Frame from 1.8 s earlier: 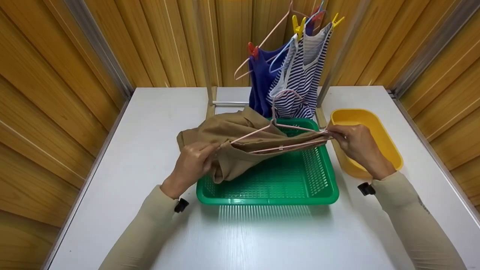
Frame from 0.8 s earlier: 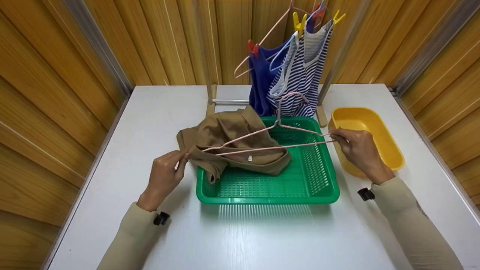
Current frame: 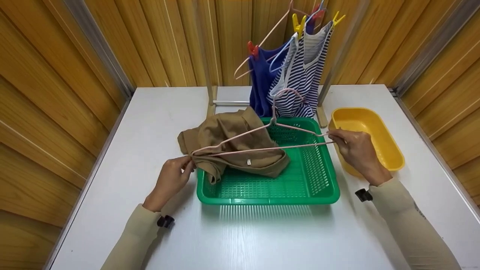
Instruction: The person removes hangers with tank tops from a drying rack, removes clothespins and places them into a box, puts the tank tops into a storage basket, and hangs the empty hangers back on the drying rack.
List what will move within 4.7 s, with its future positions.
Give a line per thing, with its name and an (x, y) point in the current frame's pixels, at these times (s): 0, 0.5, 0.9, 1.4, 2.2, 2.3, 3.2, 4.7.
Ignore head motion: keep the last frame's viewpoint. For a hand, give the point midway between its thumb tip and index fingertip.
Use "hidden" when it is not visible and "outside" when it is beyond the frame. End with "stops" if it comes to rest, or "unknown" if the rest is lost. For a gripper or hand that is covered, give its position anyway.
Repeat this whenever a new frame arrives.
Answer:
pink hanger: (269, 137) (268, 136) (267, 135) (268, 129) (226, 105) (219, 101) (159, 65) (204, 19)
left hand: (200, 165) (197, 155) (207, 154) (200, 147) (161, 142) (154, 141) (101, 131) (159, 65)
right hand: (333, 137) (332, 137) (332, 136) (334, 131) (321, 145) stops

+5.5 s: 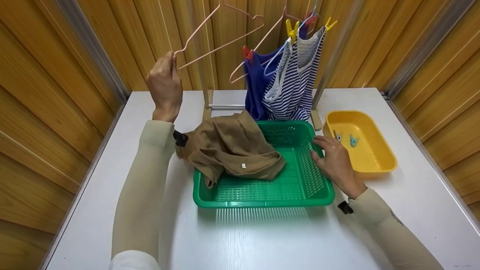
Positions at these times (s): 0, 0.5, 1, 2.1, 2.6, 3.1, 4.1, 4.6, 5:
pink hanger: (221, 27) (229, 34) (232, 30) (231, 35) stops
left hand: (180, 57) (191, 67) (201, 78) (205, 136) (204, 134) (209, 120) (202, 126) (197, 115) (208, 113)

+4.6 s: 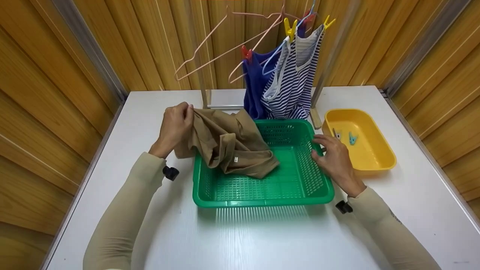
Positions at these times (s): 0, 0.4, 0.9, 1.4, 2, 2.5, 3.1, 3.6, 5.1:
brown tank top: (228, 143) (229, 141) (234, 149) (230, 150) (231, 149) (231, 149) (235, 152) (233, 154) (230, 151)
left hand: (196, 114) (206, 113) (227, 154) (214, 128) (214, 135) (209, 130) (230, 142) (225, 142) (215, 122)

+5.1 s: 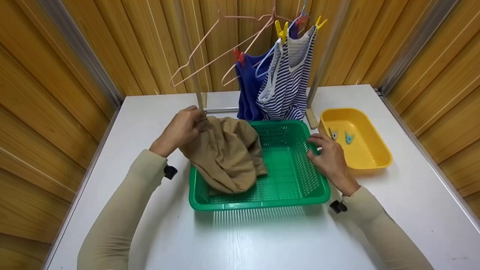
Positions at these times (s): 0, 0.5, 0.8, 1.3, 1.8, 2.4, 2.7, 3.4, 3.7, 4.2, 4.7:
brown tank top: (227, 154) (232, 159) (237, 167) stops
pink hanger: (253, 43) (253, 43) (253, 43) (253, 43) (253, 43) (253, 43) (253, 43) (256, 39) (256, 39) (256, 33) (247, 21)
blue tank top: (247, 86) (247, 86) (247, 86) (247, 86) (247, 86) (247, 86) (247, 86) (248, 87) (248, 87) (246, 80) (244, 71)
red clothespin: (301, 20) (301, 20) (301, 20) (301, 20) (301, 20) (301, 20) (301, 20) (302, 21) (302, 21) (291, 16) (286, 2)
red clothespin: (239, 57) (239, 57) (239, 57) (239, 57) (239, 57) (239, 57) (239, 57) (239, 56) (237, 55) (230, 49) (217, 39)
left hand: (210, 125) (236, 141) (247, 161) (226, 136) (215, 120) (224, 86) (232, 72) (243, 66) (241, 67) (235, 58) (222, 50)

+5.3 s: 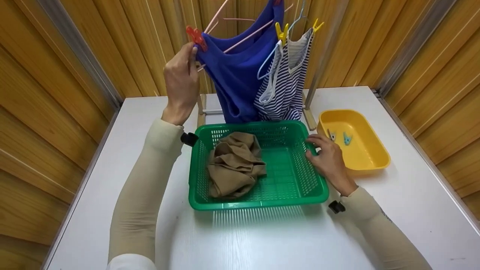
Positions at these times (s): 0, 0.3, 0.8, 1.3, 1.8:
pink hanger: (235, 19) (227, 13) (219, 12) (195, 15) (178, 21)
blue tank top: (239, 71) (233, 69) (230, 73) (219, 80) (206, 87)
red clothespin: (278, 2) outside outside hidden hidden
red clothespin: (197, 38) (182, 37) (166, 48) (133, 60) (106, 75)
left hand: (203, 49) (189, 49) (175, 60) (142, 72) (117, 87)
right hand: (311, 147) (315, 147) (320, 145) stops

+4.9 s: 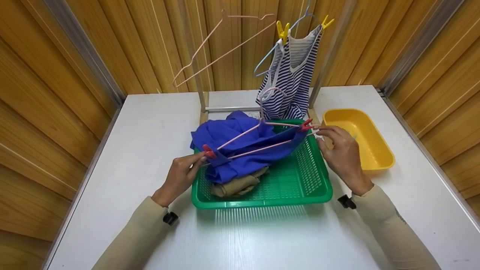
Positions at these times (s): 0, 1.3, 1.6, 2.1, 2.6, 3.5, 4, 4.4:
red clothespin: (307, 125) (306, 127) (307, 126) (316, 121) (342, 119) (353, 149) (342, 149) hidden
right hand: (321, 138) (315, 125) (316, 124) (328, 118) (351, 120) (357, 147) (352, 134) (327, 137)

